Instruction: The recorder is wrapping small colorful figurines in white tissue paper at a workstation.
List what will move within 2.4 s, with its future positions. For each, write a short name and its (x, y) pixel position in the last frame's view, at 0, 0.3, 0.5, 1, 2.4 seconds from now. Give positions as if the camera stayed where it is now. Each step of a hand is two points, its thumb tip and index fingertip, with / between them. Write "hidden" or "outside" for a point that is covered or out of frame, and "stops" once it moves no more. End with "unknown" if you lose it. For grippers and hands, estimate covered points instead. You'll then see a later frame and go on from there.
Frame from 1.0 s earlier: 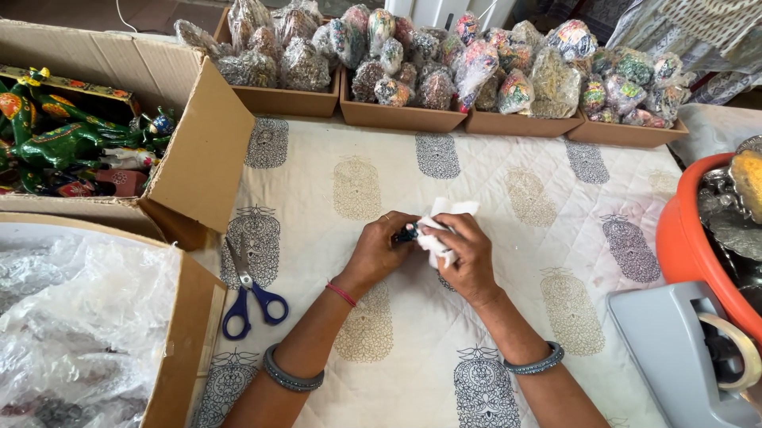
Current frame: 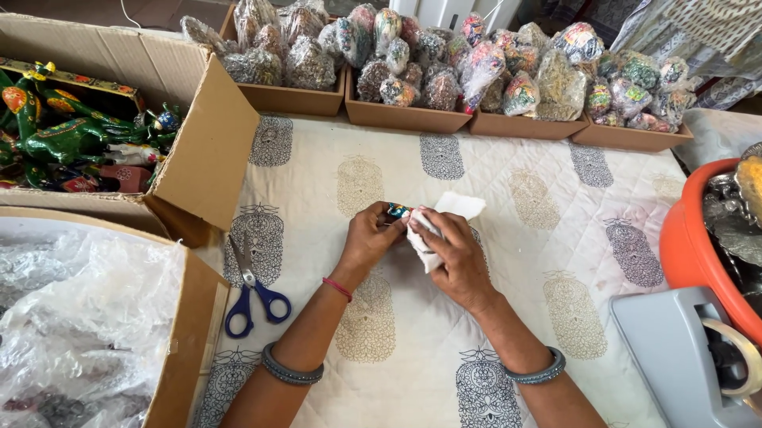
small colorful painted figurine: (399, 213) (399, 208) (406, 210) (415, 224) (415, 234)
left hand: (405, 219)/(404, 215) (391, 207)/(391, 203) (399, 210)/(401, 204) (417, 238)/(419, 212) (412, 248)/(413, 222)
right hand: (430, 253)/(411, 221) (434, 249)/(424, 228) (442, 227)/(443, 209) (432, 236)/(438, 223) (423, 257)/(437, 233)

